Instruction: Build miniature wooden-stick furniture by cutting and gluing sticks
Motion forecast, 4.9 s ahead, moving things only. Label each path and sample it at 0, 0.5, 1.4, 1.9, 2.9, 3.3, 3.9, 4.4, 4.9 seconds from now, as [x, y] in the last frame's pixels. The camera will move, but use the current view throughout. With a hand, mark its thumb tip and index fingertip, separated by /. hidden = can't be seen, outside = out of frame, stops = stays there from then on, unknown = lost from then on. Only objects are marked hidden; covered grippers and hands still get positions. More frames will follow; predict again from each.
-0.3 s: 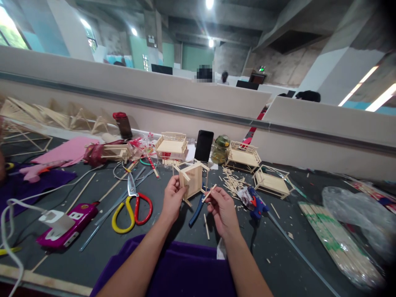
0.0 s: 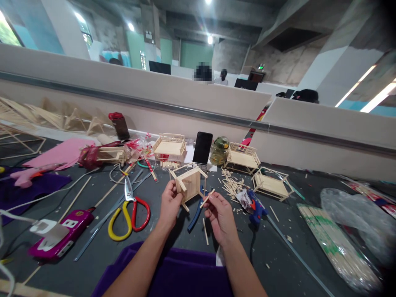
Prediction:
short wooden stick: [207, 198] [199, 189] [193, 191] [194, 187] [197, 185] [198, 185] [198, 186] [215, 223] hidden
short wooden stick: [205, 231] [205, 231] [205, 231] [205, 231] [205, 231] [205, 231] [205, 231] [205, 231] [205, 218]
left hand: [188, 192]/[184, 182] [186, 188]/[184, 181] [172, 199]/[180, 181] [182, 181]/[180, 178] [192, 189]/[189, 190] [192, 188]/[190, 191] [194, 190]/[192, 192] [203, 172]/[198, 176] [189, 171]/[186, 177]
right hand: [209, 195]/[210, 199] [202, 185]/[203, 190] [195, 188]/[196, 192] [195, 186]/[194, 192] [197, 186]/[198, 191] [196, 186]/[197, 191] [198, 186]/[198, 192] [218, 213]/[216, 215] [202, 218]/[206, 223]

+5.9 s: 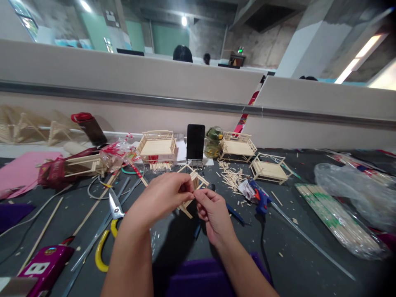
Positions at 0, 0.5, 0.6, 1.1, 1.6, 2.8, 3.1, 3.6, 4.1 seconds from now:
blue hot glue gun: [260, 198] [260, 198] [260, 198] [260, 198] [260, 198] [260, 198] [260, 198] [256, 188] [261, 191]
right hand: [195, 191]/[196, 197] [195, 191]/[196, 198] [195, 191]/[196, 198] [195, 191]/[196, 198] [201, 192]/[198, 197] [196, 190]/[196, 196] [197, 190]/[195, 196] [257, 188]/[260, 188] [263, 194]/[274, 194]

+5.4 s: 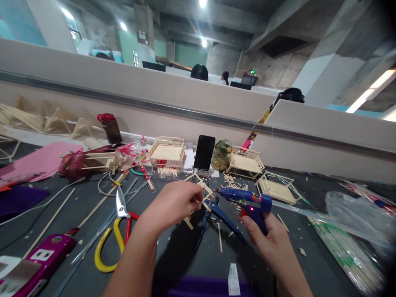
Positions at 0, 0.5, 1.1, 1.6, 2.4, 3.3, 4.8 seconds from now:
short wooden stick: [205, 198] [206, 198] [206, 197] [206, 198] [205, 197] [198, 180] [201, 182]
blue hot glue gun: [249, 203] [247, 204] [247, 203] [248, 203] [250, 203] [242, 211] [240, 211]
left hand: [195, 204]/[199, 206] [196, 203]/[200, 206] [194, 204]/[198, 207] [194, 205]/[199, 207] [195, 204]/[200, 207] [200, 184]/[199, 183] [201, 187]/[200, 189]
right hand: [244, 215]/[241, 209] [243, 216]/[241, 211] [243, 216]/[241, 210] [243, 216]/[242, 214] [244, 215]/[244, 216] [237, 227]/[234, 221] [234, 225]/[231, 218]

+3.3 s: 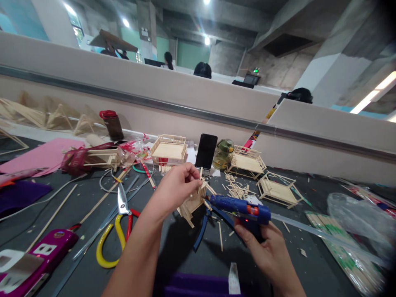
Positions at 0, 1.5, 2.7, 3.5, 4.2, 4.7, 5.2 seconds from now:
short wooden stick: [200, 178] [203, 180] [207, 197] stops
blue hot glue gun: [244, 210] [242, 210] [278, 196] stops
left hand: [202, 183]/[201, 182] [204, 185]/[202, 188] [202, 203]/[203, 205] [201, 203]/[200, 204] stops
right hand: [238, 227]/[235, 220] [235, 224]/[233, 217] [265, 208]/[261, 205] stops

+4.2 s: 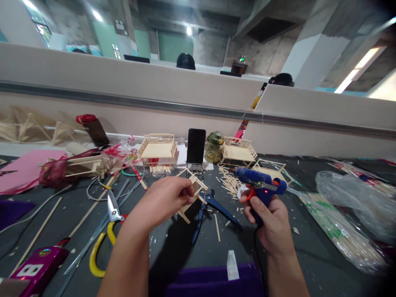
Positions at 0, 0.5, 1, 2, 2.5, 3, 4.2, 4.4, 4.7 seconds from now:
blue hot glue gun: [263, 185] [263, 184] [263, 184] [265, 192] [255, 199] [257, 203] stops
right hand: [252, 196]/[249, 194] [252, 195]/[249, 193] [252, 195]/[250, 194] [259, 195]/[263, 212] [261, 198]/[264, 212] [216, 197]/[214, 190] [208, 191]/[206, 188] stops

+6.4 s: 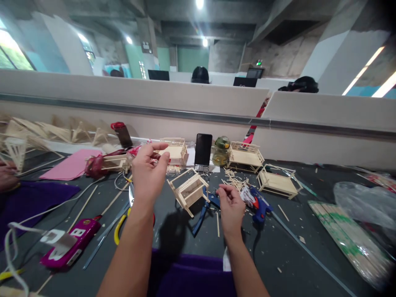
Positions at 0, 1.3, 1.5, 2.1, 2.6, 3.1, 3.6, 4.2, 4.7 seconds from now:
miniature wooden-stick bench: [189, 191] [188, 191] [189, 191] [187, 190] [180, 188] [175, 186] [177, 187] [175, 189] [173, 191]
short wooden stick: [218, 224] [218, 224] [218, 224] [218, 224] [218, 228] [202, 210] [200, 206] [204, 200] [202, 202]
left hand: [168, 152]/[168, 145] [187, 205]/[186, 196] [190, 203]/[187, 196] [187, 194]/[185, 190] [181, 191]/[176, 188] [177, 192]/[174, 188] [176, 192]/[172, 190] [179, 191]/[171, 192] unknown
right hand: [220, 188]/[220, 186] [215, 193]/[213, 193] [214, 194]/[211, 193] [217, 192]/[214, 192] [219, 220]/[220, 220] [201, 207]/[204, 213] [198, 204]/[202, 206] [199, 199]/[199, 201] [194, 201]/[195, 202]

